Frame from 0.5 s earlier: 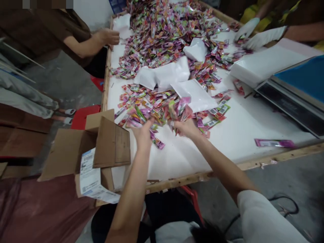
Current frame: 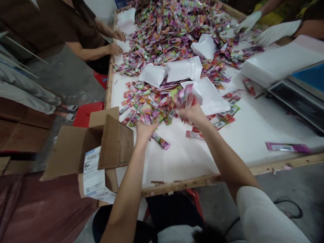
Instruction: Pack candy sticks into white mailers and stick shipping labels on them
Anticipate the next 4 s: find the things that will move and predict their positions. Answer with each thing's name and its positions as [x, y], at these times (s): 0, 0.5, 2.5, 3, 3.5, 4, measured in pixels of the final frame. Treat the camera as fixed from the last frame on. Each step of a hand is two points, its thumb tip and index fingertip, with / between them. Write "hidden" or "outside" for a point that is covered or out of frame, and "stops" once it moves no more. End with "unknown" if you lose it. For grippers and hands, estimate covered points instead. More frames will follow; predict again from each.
bunch of candy sticks: [148, 117] [150, 100] [181, 149] [179, 152] [179, 152] [180, 149]
stack of empty white mailers: hidden hidden hidden [290, 54] [288, 54] outside
right hand: [174, 111]/[175, 102] [169, 102]/[165, 96] unknown

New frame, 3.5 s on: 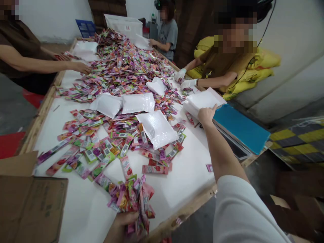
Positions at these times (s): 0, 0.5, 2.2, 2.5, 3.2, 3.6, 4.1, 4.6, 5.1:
bunch of candy sticks: [135, 200] [134, 198] [222, 228] [232, 234] [197, 204] [147, 175] [142, 191] [144, 184] [150, 196]
stack of empty white mailers: [205, 101] [236, 70] hidden hidden [110, 181] [105, 178] [106, 176] [100, 186] [87, 201]
white bubble mailer: hidden hidden hidden hidden hidden hidden [109, 169] [103, 177] [110, 168]
right hand: [203, 113]/[202, 114] [251, 99]/[252, 93] outside/[208, 218] outside/[218, 222] [187, 225]/[192, 195] [150, 182]/[154, 157] [147, 194]/[135, 185] [149, 187]/[144, 176] [143, 191]/[144, 182]

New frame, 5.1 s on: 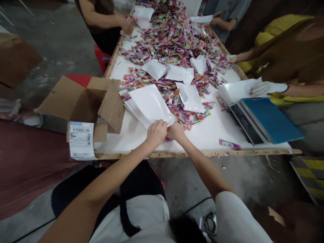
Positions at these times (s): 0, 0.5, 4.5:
white bubble mailer: [152, 105] [161, 109] [137, 152]
left hand: [164, 129]/[165, 126] [152, 133]/[155, 135] [116, 169]/[122, 166]

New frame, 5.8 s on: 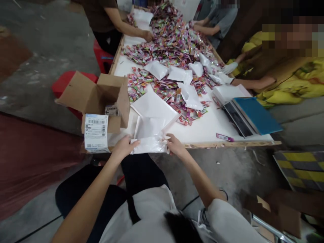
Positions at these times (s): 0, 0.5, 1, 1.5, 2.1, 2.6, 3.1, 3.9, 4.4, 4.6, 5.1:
white bubble mailer: [151, 135] [164, 85] [151, 102] [154, 91] stops
purple candy stick: [225, 138] [225, 138] [225, 138] [225, 138] [225, 138] [225, 138] [225, 138] [212, 131] [200, 131] [197, 128] hidden
handful of candy sticks: hidden hidden hidden [171, 118] [173, 120] [178, 125] [183, 130] [191, 119] [180, 123] [183, 121] [180, 122]
handful of candy sticks: hidden hidden hidden [177, 125] [193, 120] [190, 124] [207, 125] [216, 129] [207, 126] [200, 126] [197, 127]
left hand: [140, 141]/[135, 140] [144, 105]/[140, 104] unknown
right hand: [160, 141]/[164, 140] [180, 94]/[179, 99] [162, 121]/[164, 113] [181, 123]/[176, 120] [192, 121]/[190, 118] [193, 126]/[190, 122] [206, 128]/[206, 124] [214, 134]/[214, 132] [202, 129]/[206, 128] [197, 132]/[201, 128] [194, 124]/[193, 126]

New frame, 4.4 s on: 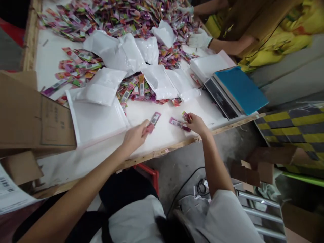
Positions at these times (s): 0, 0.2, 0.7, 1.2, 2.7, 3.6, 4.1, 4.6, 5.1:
handful of candy sticks: [152, 123] [156, 118] [151, 123] [161, 102] [153, 127] [163, 118] [150, 110] [147, 124] [145, 138]
handful of candy sticks: [187, 118] [179, 119] [172, 126] [172, 102] [174, 118] [165, 136] [197, 123] [144, 87] [155, 117]
left hand: [148, 132]/[149, 123] [158, 124]/[150, 116] [157, 123]/[155, 124] [164, 107]/[162, 103] [153, 133]/[148, 133] [160, 121]/[158, 121] [155, 118]/[153, 113] unknown
right hand: [182, 123]/[186, 121] [176, 127]/[180, 121] [167, 125]/[169, 124] [171, 105]/[171, 101] [177, 119]/[180, 120] [166, 137]/[162, 137] [191, 119]/[188, 117] [141, 92]/[144, 83] [161, 119]/[162, 116]

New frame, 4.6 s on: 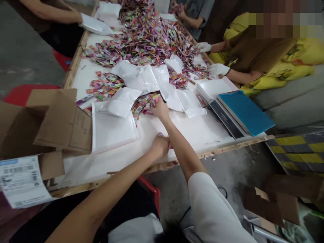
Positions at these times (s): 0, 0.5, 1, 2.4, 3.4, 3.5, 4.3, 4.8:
handful of candy sticks: [155, 136] [151, 149] [149, 151] [164, 137] [138, 103] [138, 103] [148, 144] [159, 143]
handful of candy sticks: [154, 103] [163, 129] [160, 134] [142, 108] [154, 96] [152, 96] [168, 137] [160, 124]
right hand: [152, 107]/[155, 99] [167, 132]/[169, 129] [165, 143]/[165, 138] [144, 114]/[140, 106] [149, 104]/[152, 103] [147, 103]/[151, 102] [173, 142]/[170, 138] [165, 129]/[162, 127]

